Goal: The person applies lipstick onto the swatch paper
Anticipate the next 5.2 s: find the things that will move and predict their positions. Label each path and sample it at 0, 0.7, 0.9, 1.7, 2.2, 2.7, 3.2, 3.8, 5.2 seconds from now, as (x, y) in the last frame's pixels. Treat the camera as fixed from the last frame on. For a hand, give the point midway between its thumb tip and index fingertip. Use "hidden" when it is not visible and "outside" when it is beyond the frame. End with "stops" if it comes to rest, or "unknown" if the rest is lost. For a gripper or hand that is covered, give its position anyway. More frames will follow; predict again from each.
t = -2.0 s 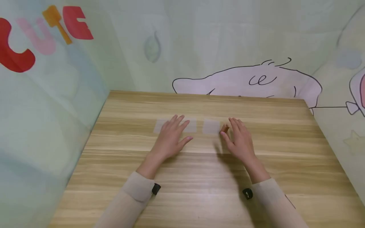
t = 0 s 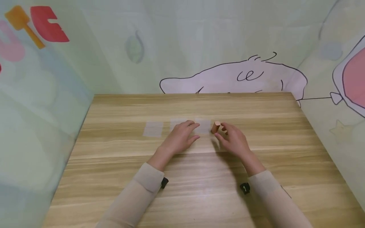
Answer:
rose-gold lipstick tube: (214, 130) (214, 130) (214, 130) (215, 129) (216, 129) (216, 129) (215, 128) (213, 129) (200, 136)
rose-gold lipstick cap: (217, 125) (217, 125) (217, 125) (217, 125) (216, 125) (214, 125) (211, 125) (206, 127) (189, 134)
left hand: (193, 130) (200, 128) (201, 127) (210, 124) (212, 125) (211, 126) (207, 125) (201, 127) (182, 135)
right hand: (210, 129) (210, 130) (209, 130) (207, 131) (207, 130) (207, 131) (206, 129) (204, 130) (190, 137)

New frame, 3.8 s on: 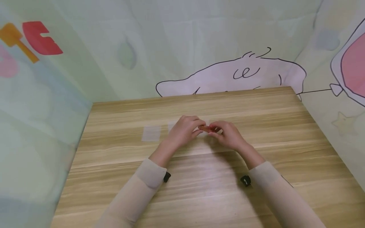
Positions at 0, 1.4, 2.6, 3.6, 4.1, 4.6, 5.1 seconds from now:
rose-gold lipstick tube: (210, 130) (197, 137) (193, 137) stops
rose-gold lipstick cap: (203, 128) (186, 136) (169, 138) (157, 137) (154, 138) (147, 139) (133, 140)
left hand: (198, 128) (179, 138) (162, 141) (152, 140) (149, 140) (143, 141) (130, 142)
right hand: (201, 131) (187, 139) (186, 140) (186, 139) (186, 140) stops

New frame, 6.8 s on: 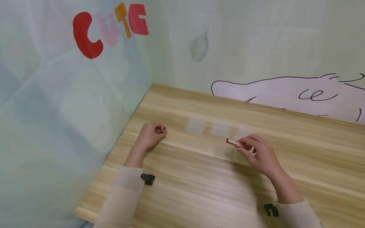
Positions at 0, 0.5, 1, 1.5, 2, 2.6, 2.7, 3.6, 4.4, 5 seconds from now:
rose-gold lipstick tube: (238, 144) (239, 144) (238, 142) (233, 140) (232, 141) (230, 141) (230, 141) (229, 139) stops
left hand: (160, 131) (164, 125) (185, 127) (211, 137) (217, 138) (219, 140) (218, 140) (217, 138) stops
right hand: (230, 146) (231, 146) (230, 144) (226, 142) (225, 142) (223, 143) (223, 142) (222, 140) stops

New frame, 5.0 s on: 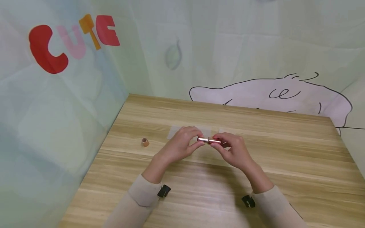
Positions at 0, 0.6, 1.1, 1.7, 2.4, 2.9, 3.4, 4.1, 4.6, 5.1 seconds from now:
rose-gold lipstick tube: (209, 141) (209, 140) (209, 140) (211, 137) (211, 135) (212, 135) (212, 135) (209, 134) (208, 131) (202, 130)
left hand: (197, 142) (197, 142) (197, 141) (195, 139) (182, 139) (175, 143) (170, 144) (170, 146) (172, 147) unknown
right hand: (204, 143) (205, 142) (205, 140) (207, 136) (208, 134) (209, 134) (208, 134) (205, 133) (204, 130) (198, 130)

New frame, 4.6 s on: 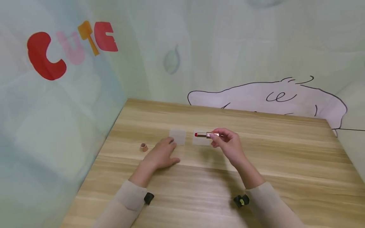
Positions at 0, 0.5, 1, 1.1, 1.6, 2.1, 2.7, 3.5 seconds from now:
rose-gold lipstick tube: (207, 135) (201, 134) (192, 133) (189, 133) (186, 132) (185, 132) (184, 136) (203, 124)
right hand: (203, 134) (197, 133) (185, 133) (183, 133) (179, 133) (178, 132) (176, 137) (196, 124)

